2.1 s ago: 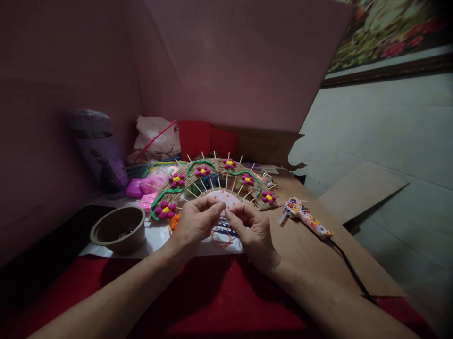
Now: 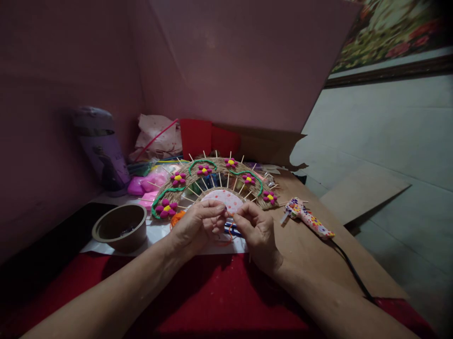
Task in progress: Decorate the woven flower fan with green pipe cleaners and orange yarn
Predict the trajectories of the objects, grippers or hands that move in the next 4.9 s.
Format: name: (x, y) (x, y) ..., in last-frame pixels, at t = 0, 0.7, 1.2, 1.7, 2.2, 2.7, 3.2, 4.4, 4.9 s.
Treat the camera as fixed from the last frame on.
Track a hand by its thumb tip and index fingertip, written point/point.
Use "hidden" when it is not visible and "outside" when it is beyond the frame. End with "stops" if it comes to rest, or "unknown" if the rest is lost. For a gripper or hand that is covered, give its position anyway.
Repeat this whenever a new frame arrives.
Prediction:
right hand: (234, 215)/(240, 225) (234, 215)/(240, 225) (234, 214)/(241, 226) (233, 214)/(240, 225) (233, 214)/(240, 225) (233, 215)/(238, 224) (229, 213)/(232, 220) stops

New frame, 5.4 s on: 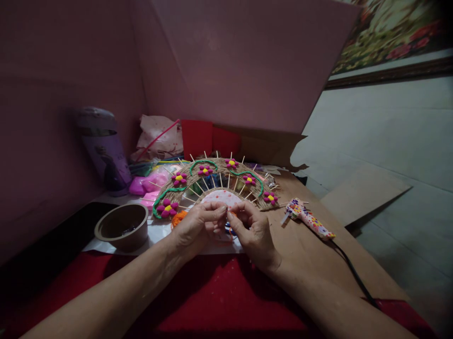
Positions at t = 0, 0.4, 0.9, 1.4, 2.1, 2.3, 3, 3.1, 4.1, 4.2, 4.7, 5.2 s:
left hand: (230, 208)/(226, 212) (231, 210)/(227, 213) (231, 209)/(227, 213) (231, 210)/(227, 213) (230, 209)/(227, 213) (231, 209)/(227, 213) (230, 213)/(228, 206) (230, 212)/(227, 206) (235, 209)/(235, 207) (232, 205)/(232, 205) (219, 208)/(219, 204) (229, 206)/(220, 217)
right hand: (228, 215)/(229, 218) (230, 213)/(230, 218) (231, 212)/(231, 216) (230, 212)/(230, 217) (231, 213)/(230, 217) (230, 213)/(230, 218) (226, 219)/(223, 213) (225, 218)/(223, 213) (232, 206)/(231, 217) (234, 204)/(230, 216) (231, 206)/(233, 213) (230, 209)/(231, 212)

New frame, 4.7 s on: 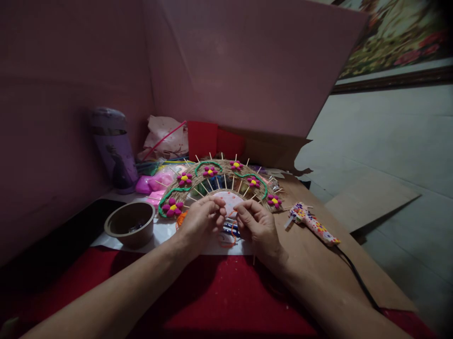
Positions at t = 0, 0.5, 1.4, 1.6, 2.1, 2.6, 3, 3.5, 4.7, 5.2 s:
orange yarn strand: (233, 232) (233, 232) (234, 232) (234, 232) (233, 231) (229, 220) (230, 220) (230, 221) (232, 233) (233, 233)
left hand: (225, 209)/(224, 204) (235, 207)/(226, 217) (234, 207)/(223, 219) (233, 202)/(223, 218) (229, 201)/(222, 218) (229, 200)/(221, 218) (229, 200)/(221, 218) (228, 201)/(220, 219) (229, 203)/(223, 220) (226, 200)/(217, 222)
right hand: (237, 207)/(239, 214) (235, 210)/(236, 214) (232, 213)/(231, 217) (231, 216)/(228, 216) (230, 215)/(227, 216) (229, 216)/(225, 217) (230, 216)/(225, 217) (229, 216)/(225, 217) stops

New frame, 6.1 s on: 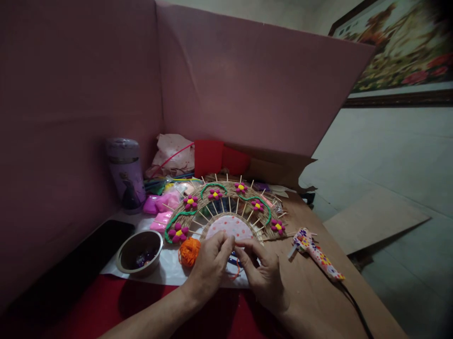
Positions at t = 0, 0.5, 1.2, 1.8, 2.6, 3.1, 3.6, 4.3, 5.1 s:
left hand: (235, 237)/(229, 254) (229, 231)/(228, 239) (233, 228)/(234, 235) (233, 232)/(235, 233) (236, 238)/(237, 235) stops
right hand: (237, 252)/(232, 247) (243, 247)/(240, 247) (248, 246)/(245, 248) (245, 250)/(243, 252) (243, 253)/(243, 257) stops

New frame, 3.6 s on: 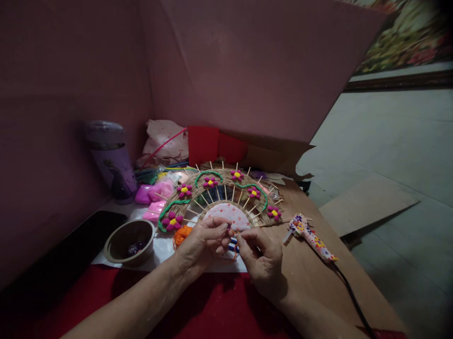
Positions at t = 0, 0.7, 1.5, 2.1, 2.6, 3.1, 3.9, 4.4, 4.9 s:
right hand: (239, 241)/(238, 245) (239, 242)/(238, 247) (238, 241)/(238, 246) (238, 241)/(238, 245) (238, 242)/(238, 246) (238, 242)/(237, 246) (244, 257)/(240, 264) unknown

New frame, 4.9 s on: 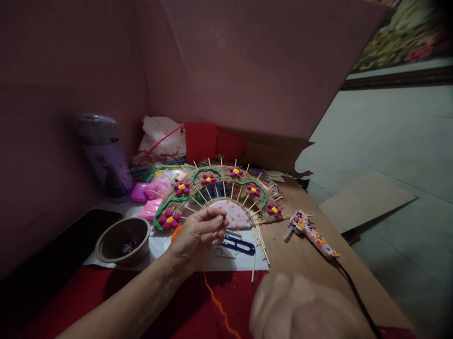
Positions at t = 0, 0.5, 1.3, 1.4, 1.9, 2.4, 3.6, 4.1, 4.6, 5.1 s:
orange yarn strand: (235, 253) (236, 253) (236, 261) stops
left hand: (226, 217)/(225, 213) (229, 219)/(227, 215) (229, 222)/(230, 219) (230, 222)/(229, 219) (231, 223)/(228, 221) stops

